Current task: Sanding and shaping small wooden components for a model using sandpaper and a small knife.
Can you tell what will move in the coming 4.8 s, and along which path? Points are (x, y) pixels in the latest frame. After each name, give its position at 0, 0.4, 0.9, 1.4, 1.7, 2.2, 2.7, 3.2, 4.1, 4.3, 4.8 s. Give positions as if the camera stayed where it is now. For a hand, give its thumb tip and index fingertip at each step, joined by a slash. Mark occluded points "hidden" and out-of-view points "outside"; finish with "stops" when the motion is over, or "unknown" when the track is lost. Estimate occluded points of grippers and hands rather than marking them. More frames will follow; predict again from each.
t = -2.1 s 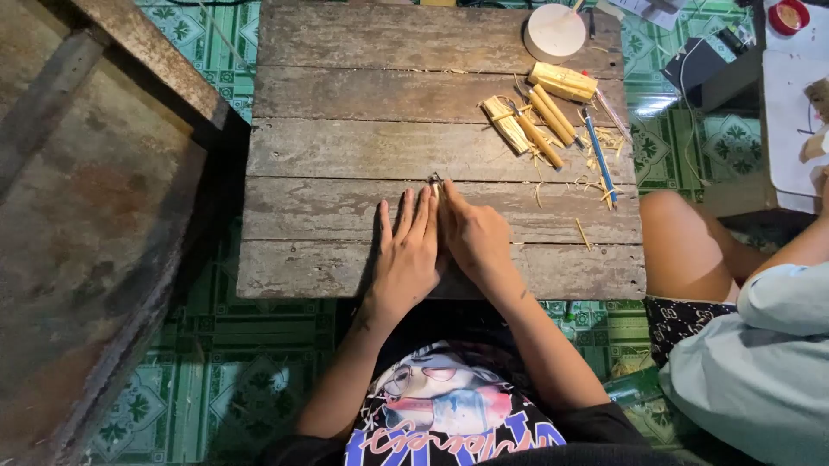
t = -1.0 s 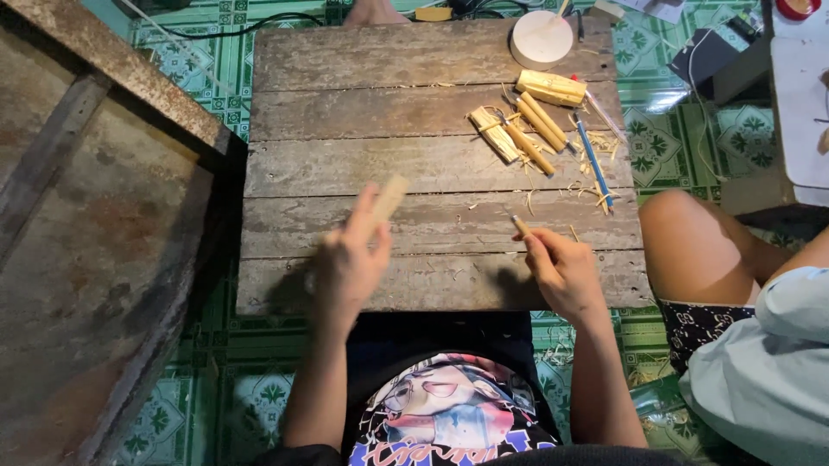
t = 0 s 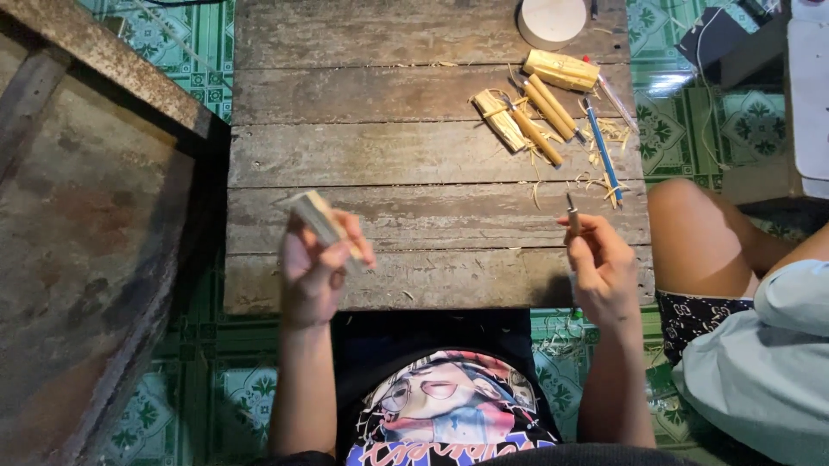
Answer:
small pale wooden block: (329, 228) (459, 192) (454, 205) (455, 202) (455, 202) (453, 204) (451, 205) (451, 205) (450, 197) (450, 195) (445, 192)
small wooden-handled carving knife: (574, 221) (551, 223) (496, 219) (487, 223) (470, 218) (468, 222) (463, 225) (463, 222) (464, 215) (465, 212) (456, 212)
left hand: (344, 243)/(332, 211) (465, 210)/(448, 156) (450, 193)/(437, 168) (455, 227)/(438, 175) (471, 237)/(442, 182) (470, 235)/(442, 182) (466, 235)/(441, 185) (463, 236)/(440, 186) (467, 230)/(431, 167) (464, 230)/(435, 169) (456, 226)/(430, 171)
right hand: (574, 235)/(557, 225) (549, 234)/(540, 219) (508, 242)/(501, 212) (497, 238)/(490, 212) (480, 241)/(474, 211) (482, 248)/(469, 217) (477, 255)/(467, 217) (473, 248)/(464, 216) (477, 238)/(471, 207) (476, 233)/(469, 202) (476, 235)/(464, 200)

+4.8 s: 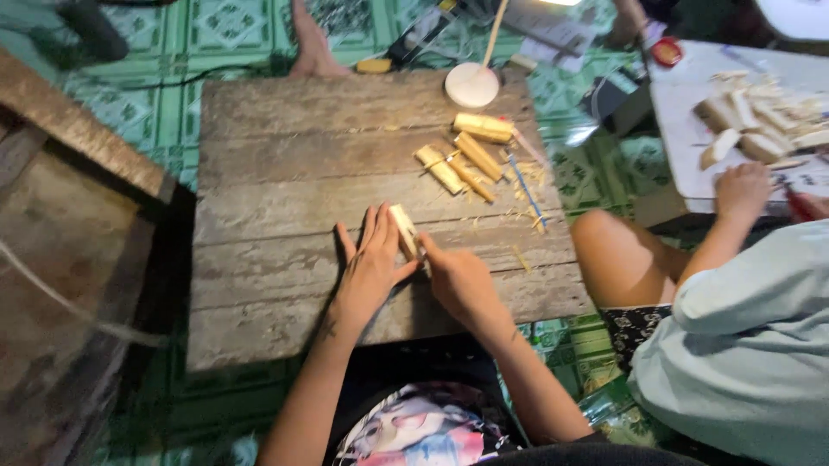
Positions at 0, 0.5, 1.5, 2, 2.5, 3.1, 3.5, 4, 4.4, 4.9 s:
small wooden-handled carving knife: (417, 247) (423, 247) (426, 234) (425, 235) (419, 230) (415, 220) (419, 234) (421, 234) (420, 238) (416, 239)
right hand: (436, 267)/(423, 237) (442, 267)/(423, 231) (439, 244)/(424, 224) (440, 246)/(423, 219) (435, 259)/(424, 220) (429, 237)/(418, 211) (434, 255)/(423, 223) (435, 252)/(424, 225) (431, 261)/(424, 228) (429, 260)/(419, 226)

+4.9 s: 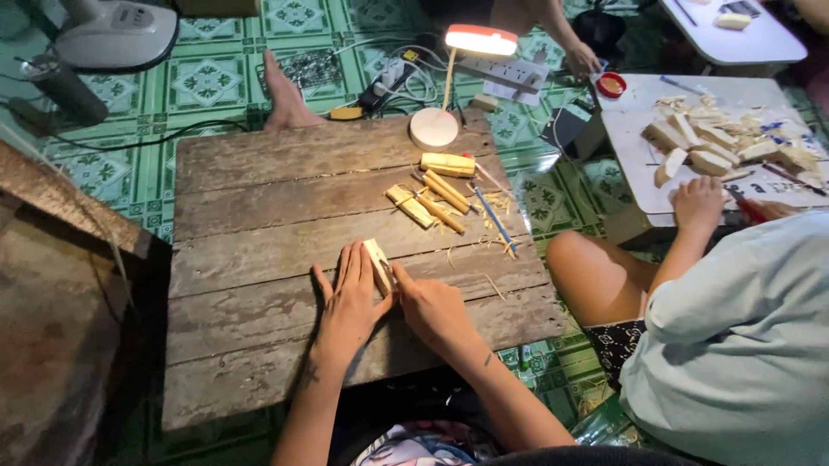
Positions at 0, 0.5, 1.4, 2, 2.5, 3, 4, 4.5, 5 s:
small wooden-handled carving knife: (391, 276) (391, 276) (394, 265) (393, 257) (394, 263) (398, 265) (396, 262) (394, 260) (388, 246)
right hand: (404, 296)/(393, 263) (405, 301)/(396, 267) (408, 287)/(397, 253) (403, 274)/(396, 250) (404, 286)/(400, 253) (412, 283)/(402, 255) (416, 288)/(402, 253) (411, 287)/(399, 250) (407, 274)/(390, 238)

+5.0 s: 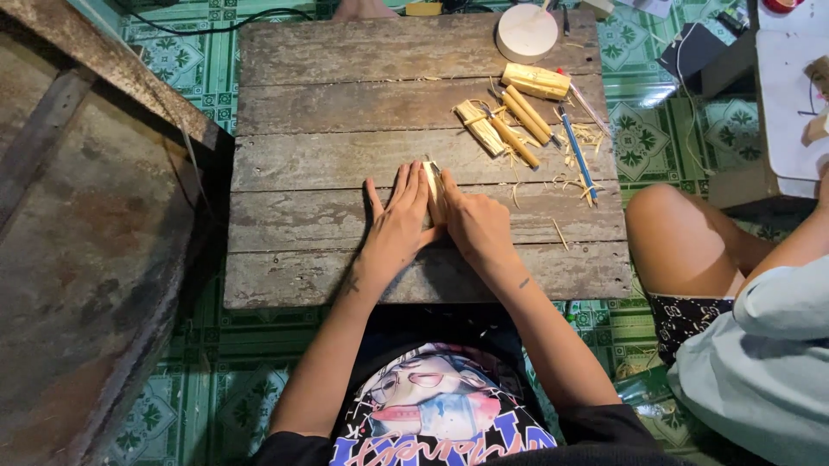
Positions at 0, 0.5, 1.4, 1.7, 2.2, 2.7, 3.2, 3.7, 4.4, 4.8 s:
right hand: (457, 213)/(444, 170) (461, 210)/(452, 183) (459, 207)/(446, 179) (458, 207)/(448, 176) (460, 212)/(450, 183) (460, 211)/(451, 181) (455, 203)/(445, 174) (451, 197)/(441, 167) (451, 203)/(445, 170) (458, 207)/(448, 172)

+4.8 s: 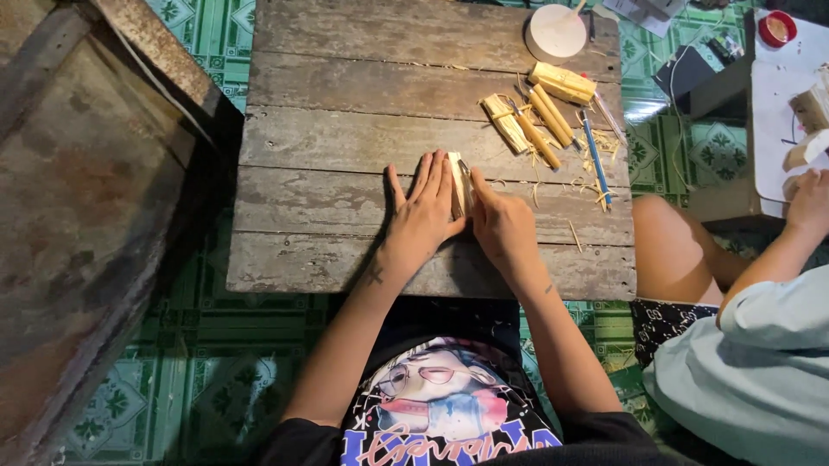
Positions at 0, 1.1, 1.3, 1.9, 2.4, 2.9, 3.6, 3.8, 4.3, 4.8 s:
small wooden-handled carving knife: (469, 176) (467, 172) (466, 167) (471, 202) (466, 198) (465, 190) (456, 171) (456, 168) (470, 187) (469, 200)
left hand: (462, 218)/(447, 161) (460, 220)/(447, 161) (462, 218)/(447, 161) (463, 218)/(448, 161) (461, 216)/(450, 161) (457, 216)/(449, 159) (438, 199)/(448, 159) (437, 198)/(449, 163) (465, 218)/(444, 157) (463, 219)/(449, 157)
right hand: (478, 200)/(471, 164) (478, 203)/(470, 165) (476, 190)/(469, 157) (484, 223)/(477, 189) (475, 223)/(475, 184) (467, 220)/(474, 176) (459, 209)/(464, 161) (456, 197)/(462, 158) (476, 202)/(472, 176) (479, 223)/(474, 189)

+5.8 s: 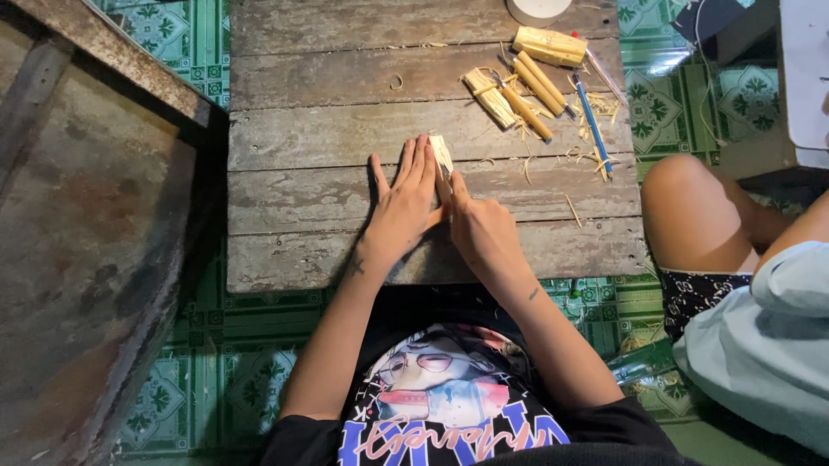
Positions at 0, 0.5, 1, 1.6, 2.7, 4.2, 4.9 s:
left hand: (450, 204)/(429, 145) (448, 204)/(427, 147) (429, 203)/(427, 146) (453, 204)/(428, 147) (447, 206)/(430, 148) (453, 203)/(424, 142) (438, 198)/(423, 141)

